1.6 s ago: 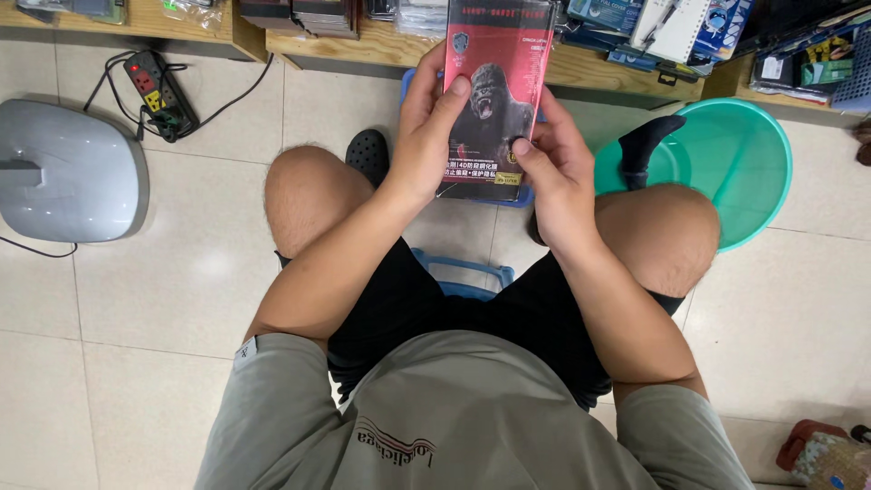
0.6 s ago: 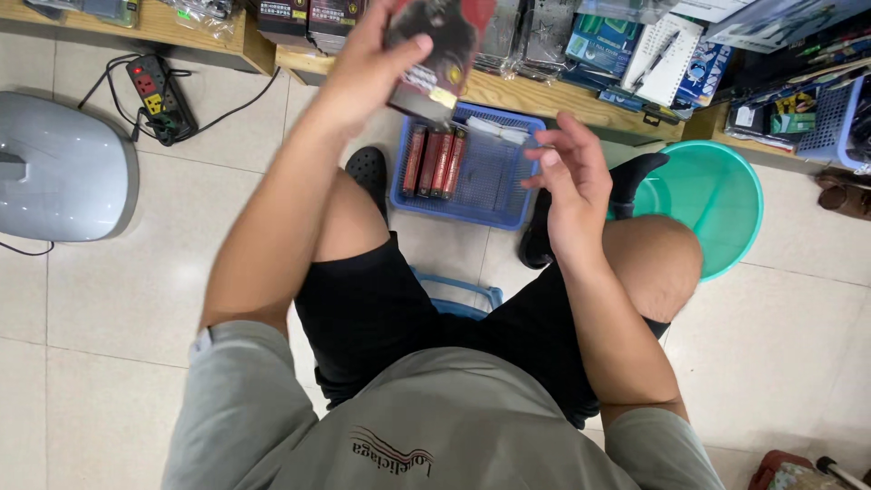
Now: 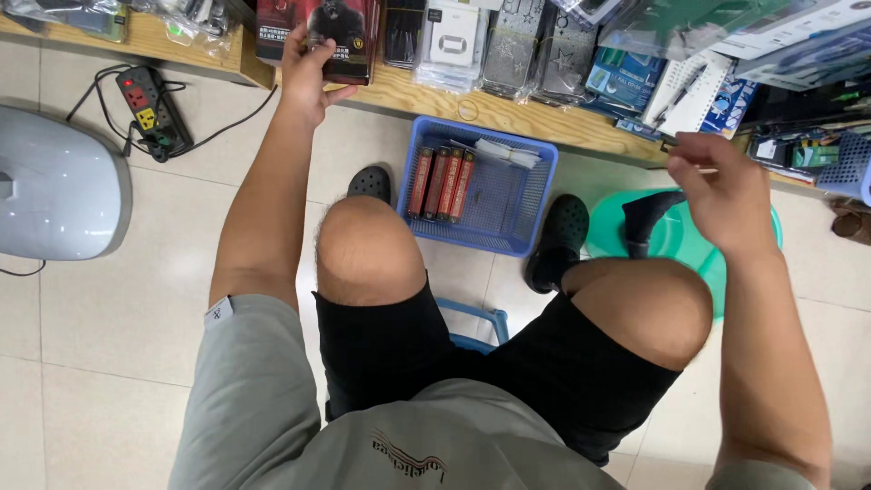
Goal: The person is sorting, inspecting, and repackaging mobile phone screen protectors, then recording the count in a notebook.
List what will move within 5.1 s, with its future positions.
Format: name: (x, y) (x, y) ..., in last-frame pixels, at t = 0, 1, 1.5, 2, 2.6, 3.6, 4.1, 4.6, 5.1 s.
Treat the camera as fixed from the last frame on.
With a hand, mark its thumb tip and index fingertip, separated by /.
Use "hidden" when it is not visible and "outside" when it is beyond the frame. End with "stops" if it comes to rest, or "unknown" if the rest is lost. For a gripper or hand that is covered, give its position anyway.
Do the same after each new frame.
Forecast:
red gorilla screen protector box: (339, 33) outside (334, 47) (334, 47) (334, 47) (334, 47) (334, 47) (334, 47) hidden
white spiral notebook: (687, 91) (699, 89) (681, 160) (622, 169) (551, 161) (551, 192) (550, 193) (554, 195) (560, 192)
clear and black ballpoint pen: (679, 95) (692, 98) (658, 132) (575, 212) (676, 163) (604, 304) (590, 301) (580, 306) (581, 305)
left hand: (333, 42)/(314, 26) (373, 64)/(321, 19) (408, 76)/(386, 53) (511, 142)/(598, 129) (454, 135)/(559, 138) (460, 163)/(565, 151) (488, 180)/(559, 167) (486, 181)/(553, 168) (421, 188)/(463, 182)
right hand: (677, 161)/(676, 149) (683, 140)/(683, 122) (716, 207)/(721, 207) (566, 296)/(582, 286) (638, 230)/(681, 229) (526, 272)/(543, 254) (519, 258)/(533, 255) (514, 258)/(524, 259) (515, 256)/(525, 258)

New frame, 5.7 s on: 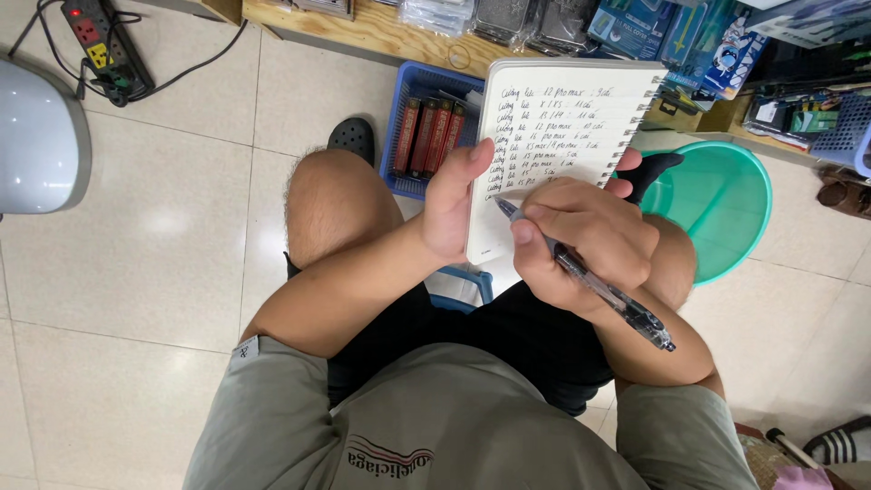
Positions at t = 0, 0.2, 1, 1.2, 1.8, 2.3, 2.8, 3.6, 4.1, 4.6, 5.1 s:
white spiral notebook: (559, 154) (560, 154) (559, 155) (560, 155) (560, 155) (556, 156) (551, 153) (551, 152) (548, 151) (545, 147) (541, 147)
clear and black ballpoint pen: (585, 274) (585, 275) (590, 276) (592, 277) (589, 274) (596, 273) (594, 269) (600, 270) (606, 266) stops
left hand: (485, 134)/(559, 128) (489, 133)/(564, 130) (493, 134)/(568, 132) (493, 138)/(562, 135) (492, 137)/(567, 137) (487, 145)/(591, 119) (487, 138)/(559, 118) (491, 142)/(563, 120) (483, 138)/(560, 115) (477, 135)/(554, 112) (468, 133)/(575, 98)
right hand: (516, 219)/(526, 221) (517, 220)/(526, 221) (521, 216)/(531, 223) (522, 215)/(534, 222) (518, 220)/(526, 221) (528, 215)/(543, 224) (524, 215)/(532, 216) (530, 209)/(541, 216) (533, 209)/(545, 216) (531, 202)/(540, 212) (541, 197)/(563, 218)

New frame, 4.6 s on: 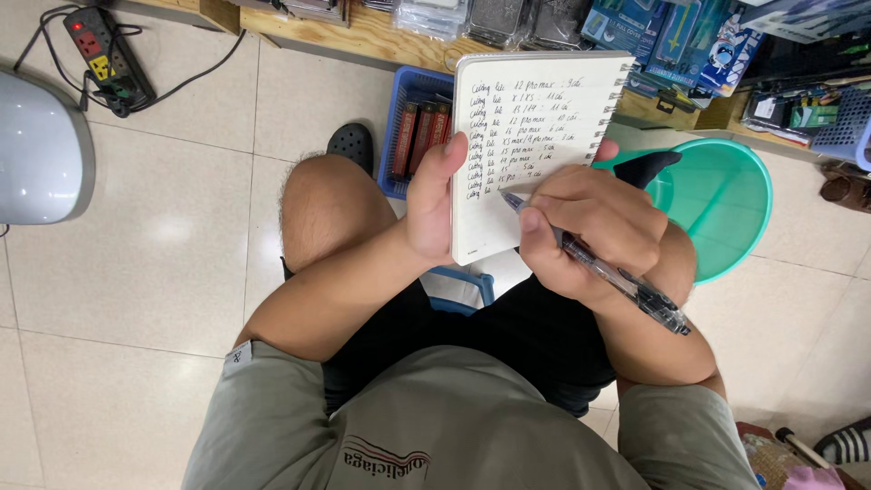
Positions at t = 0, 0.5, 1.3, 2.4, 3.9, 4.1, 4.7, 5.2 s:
clear and black ballpoint pen: (595, 263) (599, 262) (598, 263) (602, 260) (612, 256) (611, 258) (621, 260) (619, 257)
left hand: (468, 140)/(543, 115) (459, 138)/(567, 100) (456, 137)/(538, 120) (455, 135)/(560, 98) (447, 132)/(559, 98) stops
right hand: (521, 205)/(531, 215) (531, 200)/(553, 220) (534, 200)/(556, 220) (537, 193)/(559, 216) (550, 192)/(569, 210) (546, 193)/(565, 212) (556, 193)/(575, 215) (554, 189)/(576, 216)

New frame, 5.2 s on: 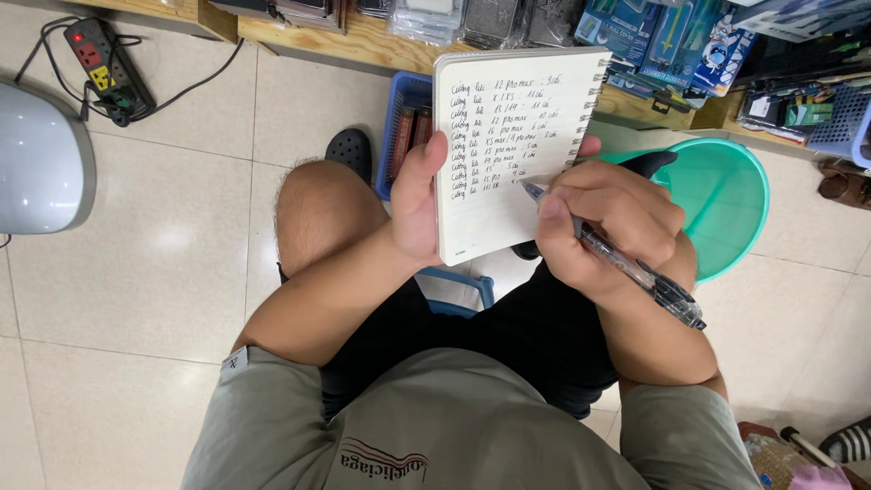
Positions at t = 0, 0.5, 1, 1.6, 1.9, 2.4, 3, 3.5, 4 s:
clear and black ballpoint pen: (614, 256) (613, 256) (620, 255) (625, 259) (648, 247) (677, 246) (623, 240) (634, 239) (610, 212)
left hand: (440, 137)/(550, 100) (443, 136)/(551, 99) (442, 137)/(553, 101) (443, 141)/(529, 116) (449, 118)/(526, 98) (435, 104)/(552, 88) (439, 119)/(549, 98) (444, 110)/(526, 76) (435, 111)/(546, 89)
right hand: (549, 190)/(571, 216) (549, 194)/(569, 215) (554, 190)/(574, 218) (554, 194)/(573, 218) (571, 178)/(573, 215) (652, 192)/(690, 178) (548, 181)/(565, 195) (553, 178)/(565, 190) (568, 154)/(569, 176)

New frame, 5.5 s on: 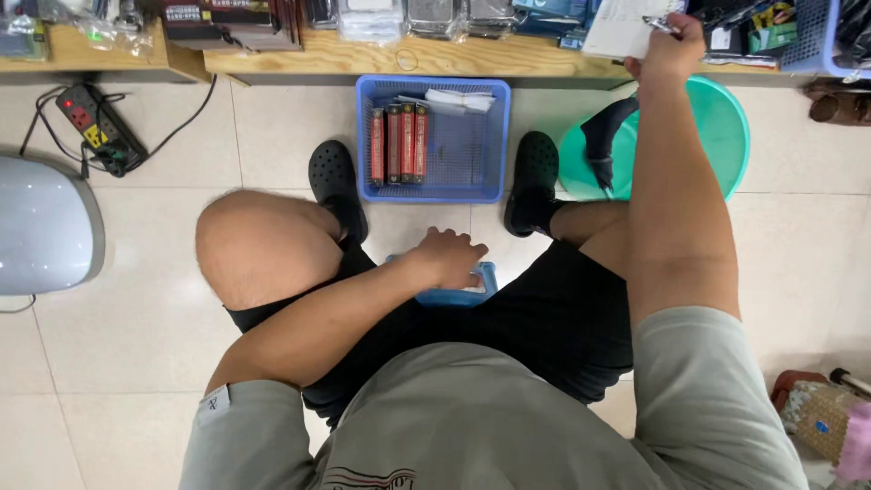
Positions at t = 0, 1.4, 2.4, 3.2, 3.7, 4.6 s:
white spiral notebook: (629, 22) (617, 3) stops
clear and black ballpoint pen: (661, 24) outside stops
red gorilla screen protector box: (421, 143) (421, 143) (434, 148) (509, 52) (408, 81) (469, 135)
left hand: (482, 283)/(479, 254) (482, 272)/(484, 248) (476, 268)/(462, 256) (434, 149)/(434, 62) (475, 144)/(359, 37) (450, 176)/(439, 83)
right hand: (660, 35)/(667, 16) (434, 143)/(430, 120) (443, 167)/(436, 159) (500, 140)/(532, 135) (450, 190)/(434, 191) (535, 105)/(527, 67)

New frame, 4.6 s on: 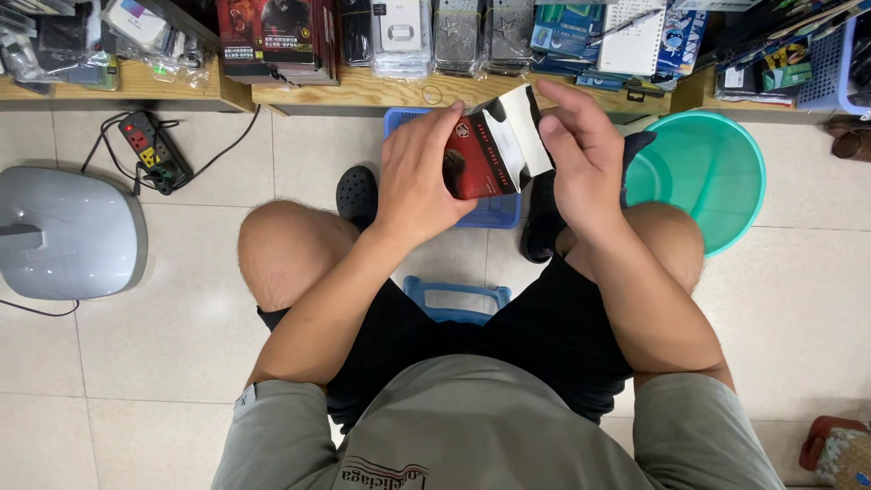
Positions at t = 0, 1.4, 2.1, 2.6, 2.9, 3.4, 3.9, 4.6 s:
red gorilla screen protector box: (487, 150) (460, 139) (405, 146) (376, 82) (332, 63) (389, 46) (419, 167) (457, 168)
stack of white screen protectors: hidden (462, 135) (471, 130) (478, 127) (478, 103) (574, 40) (587, 80) (554, 79)
left hand: (468, 189)/(461, 102) (480, 189)/(427, 95) (434, 135)/(474, 86) (433, 122)/(487, 56) (348, 103)/(463, 22) (402, 126)/outside (440, 170)/(391, 137) (470, 171)/(430, 143)
right hand: (549, 122)/(542, 89) (499, 175)/(506, 175) (502, 107)/(485, 95) (496, 96)/(470, 87) (489, 108)/(487, 68) (623, 52)/(626, 31) (624, 51)/(633, 48) (586, 60)/(607, 49)

